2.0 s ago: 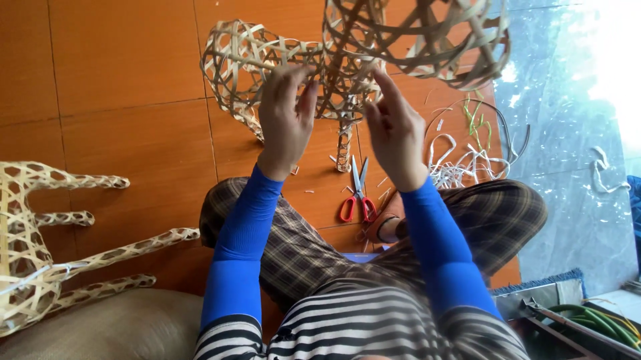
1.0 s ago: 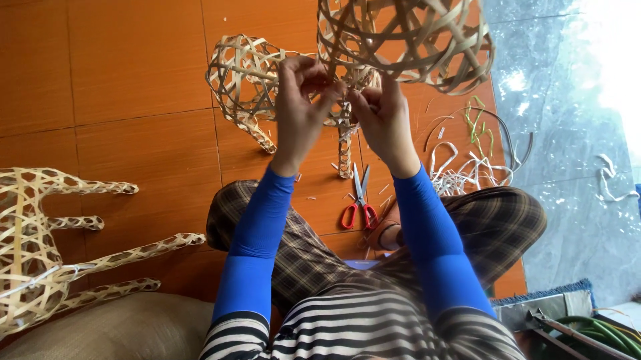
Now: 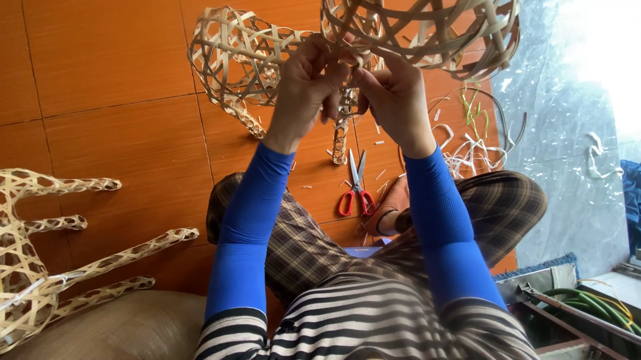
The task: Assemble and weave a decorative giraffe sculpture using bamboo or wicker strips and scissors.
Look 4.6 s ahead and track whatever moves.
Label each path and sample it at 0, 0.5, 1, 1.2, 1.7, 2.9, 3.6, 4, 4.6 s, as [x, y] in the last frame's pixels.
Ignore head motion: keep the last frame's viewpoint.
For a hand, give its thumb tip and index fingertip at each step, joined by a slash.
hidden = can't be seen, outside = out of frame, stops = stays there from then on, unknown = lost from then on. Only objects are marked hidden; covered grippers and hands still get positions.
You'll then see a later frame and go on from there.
woven bamboo giraffe: [340, 42] [339, 42] [343, 44] [345, 45] [349, 50] [352, 45] stops
white plastic tie strip: hidden [368, 116] [381, 101] [386, 95] [392, 78] [388, 67] [386, 123] [374, 109] [358, 84]
left hand: [343, 63]/[349, 48] [349, 55]/[343, 49] [355, 56]/[353, 40] [360, 58]/[362, 47] [378, 74]/[366, 41] [380, 75]/[366, 37] [374, 74]/[373, 35] [373, 78]/[369, 42] [369, 73]/[371, 37]
right hand: [358, 72]/[361, 40] [380, 97]/[378, 68] [392, 102]/[397, 95] [399, 97]/[417, 90] [401, 83]/[416, 81] [396, 59]/[404, 46] [400, 49]/[407, 35] [394, 56]/[402, 46] [389, 49]/[386, 58]

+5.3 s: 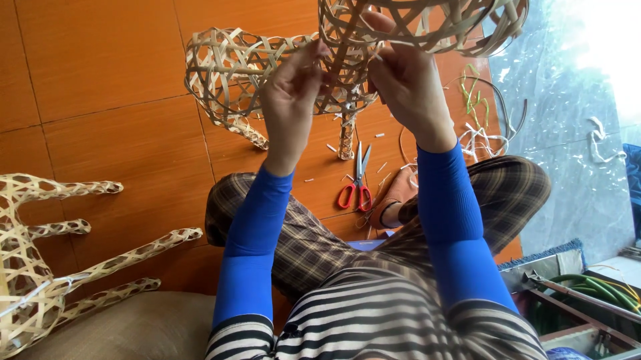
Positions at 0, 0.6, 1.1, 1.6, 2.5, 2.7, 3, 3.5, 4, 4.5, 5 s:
woven bamboo giraffe: [346, 50] [345, 54] [341, 49] [344, 46] [340, 60] [339, 57] [331, 55] [336, 58] [334, 60] [343, 56] [343, 58]
white plastic tie strip: [325, 50] [342, 56] [367, 67] [361, 65] [333, 64] [288, 112] [309, 115] [295, 128] [287, 123] [359, 96] [350, 78]
left hand: [321, 72]/[325, 48] [305, 56]/[308, 68] [367, 78]/[362, 66] [356, 82]/[348, 72] [324, 71]/[315, 77] [332, 92]/[324, 103] [355, 97]/[346, 98] [344, 99]/[333, 95] [344, 105]/[335, 106] [354, 97]/[348, 92] [355, 101]/[353, 93]
right hand: [373, 59]/[372, 13] [386, 64]/[387, 68] [371, 83]/[371, 77] [370, 83]/[367, 75] [380, 72]/[381, 71] [378, 69]/[385, 72] [386, 83]/[385, 87] [387, 93]/[394, 93] [383, 86]/[389, 88] [359, 127]/[365, 127] [361, 93]/[361, 83]

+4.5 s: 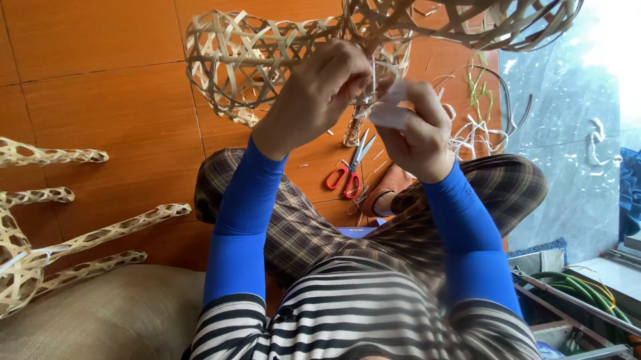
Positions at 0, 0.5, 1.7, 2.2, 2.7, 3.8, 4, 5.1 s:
woven bamboo giraffe: [361, 35] [359, 36] [361, 37] [355, 40] [346, 45] [349, 41] [350, 41] [334, 50]
red-handled scissors: [352, 169] [352, 169] [352, 169] [352, 169] [350, 162] [390, 152] [377, 171] [341, 170]
white plastic tie strip: [374, 80] [366, 60] [353, 37] [381, 61] [343, 61] [334, 81] [333, 78] [322, 155]
left hand: [368, 81]/[363, 75] [369, 86]/[367, 77] [354, 74]/[335, 44] [347, 63]/[343, 61] [345, 76]/[337, 78] [321, 96]/[320, 101] [319, 100]/[320, 106] [325, 133]/[325, 131]
right hand: [370, 114]/[377, 114] [376, 78]/[379, 66] [367, 67]/[367, 61] [381, 77]/[387, 82] [337, 170]/[341, 173] [377, 152]/[382, 148] [374, 188]/[371, 165] [343, 176]/[344, 171]

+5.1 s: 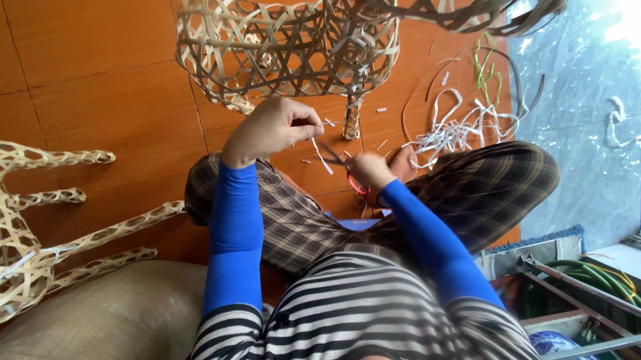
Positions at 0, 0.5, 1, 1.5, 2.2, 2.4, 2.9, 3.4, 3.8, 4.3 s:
woven bamboo giraffe: [330, 42] [330, 42] [330, 42] [361, 48] [359, 71] [362, 81] [362, 83] [277, 51] [227, 19] outside
red-handled scissors: [347, 165] [353, 144] stops
white plastic tie strip: [320, 154] [361, 115] [396, 81] hidden hidden hidden hidden hidden hidden hidden
left hand: [322, 131]/[322, 129] [352, 144]/[353, 143] [357, 120]/[340, 103] [331, 87]/[330, 63] [313, 79]/[311, 77] [311, 84]/[310, 74] [316, 97]/[306, 78] [330, 100]/[320, 54] [267, 99]/[257, 53] [276, 102]/[274, 65]
right hand: [348, 171]/[350, 166] [345, 150]/[339, 137] [408, 90]/[413, 94] [398, 105]/[400, 100] [379, 83]/[377, 70] [378, 85]/[376, 78] [383, 89]/[384, 84] [369, 93]/[376, 74] [499, 20]/[489, 18] [528, 21]/[482, 28]

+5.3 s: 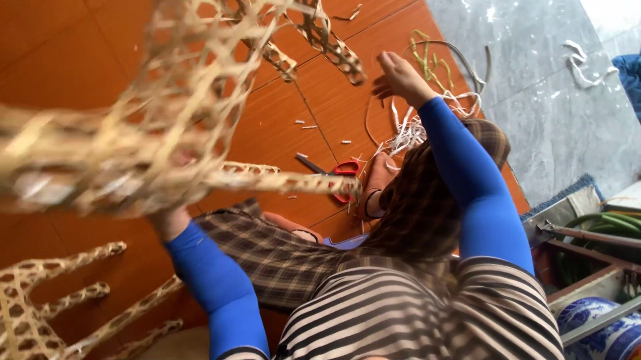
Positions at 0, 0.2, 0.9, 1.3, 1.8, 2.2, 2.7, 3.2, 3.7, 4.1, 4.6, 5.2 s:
woven bamboo giraffe: [165, 120] [198, 94] [307, 98] [309, 102] [308, 102] [311, 105] [309, 112] [295, 107] [293, 111] [225, 59] stops
left hand: [262, 127]/[257, 101] [260, 123]/[255, 99] [274, 124]/[259, 113] [268, 117]/[259, 110] [272, 126]/[257, 108] [273, 121]/[263, 106] [265, 115]/[261, 107] [255, 115]/[252, 105] [275, 149]/[263, 145] [293, 161]/[284, 163] [306, 149]/[306, 142] [299, 155]/[297, 150]
right hand: [381, 54]/[370, 67] [342, 91]/[336, 84] [326, 109]/[321, 98] [328, 104]/[320, 95] [338, 99]/[331, 86] [327, 106]/[319, 83] [325, 91]/[318, 86] [321, 101]/[318, 89] [373, 153]/[370, 152] [331, 158]/[328, 153] [315, 149]/[311, 142] [349, 136]/[359, 121]

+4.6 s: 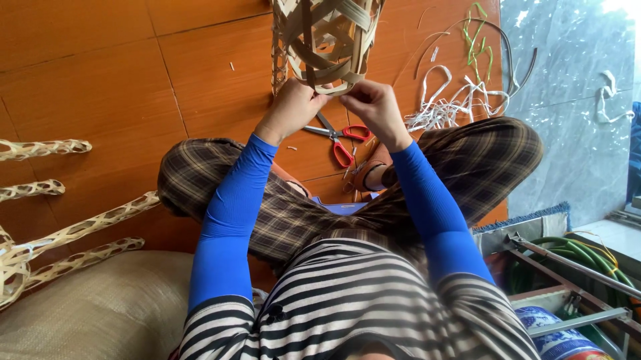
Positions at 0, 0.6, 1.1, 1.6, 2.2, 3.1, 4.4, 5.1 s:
white plastic tie strip: hidden hidden hidden hidden hidden [476, 104] [363, 99] [350, 83]
tangle of white plastic strips: [447, 108] [447, 108] [447, 108] [476, 96] [471, 84] [449, 99] stops
left hand: [332, 96]/[334, 88] [320, 102]/[318, 96] [315, 101]/[315, 81] [312, 106]/[311, 90] [322, 100]/[323, 81] [307, 122]/[306, 110] [347, 87]/[347, 94] [352, 82]/[355, 69]
right hand: [343, 98]/[340, 90] [369, 98]/[382, 85] [417, 72]/[427, 65] [451, 79]/[454, 79] [406, 40]/[404, 41] [487, 109]/[488, 116] [385, 117]/[386, 115] [361, 84]/[361, 76]

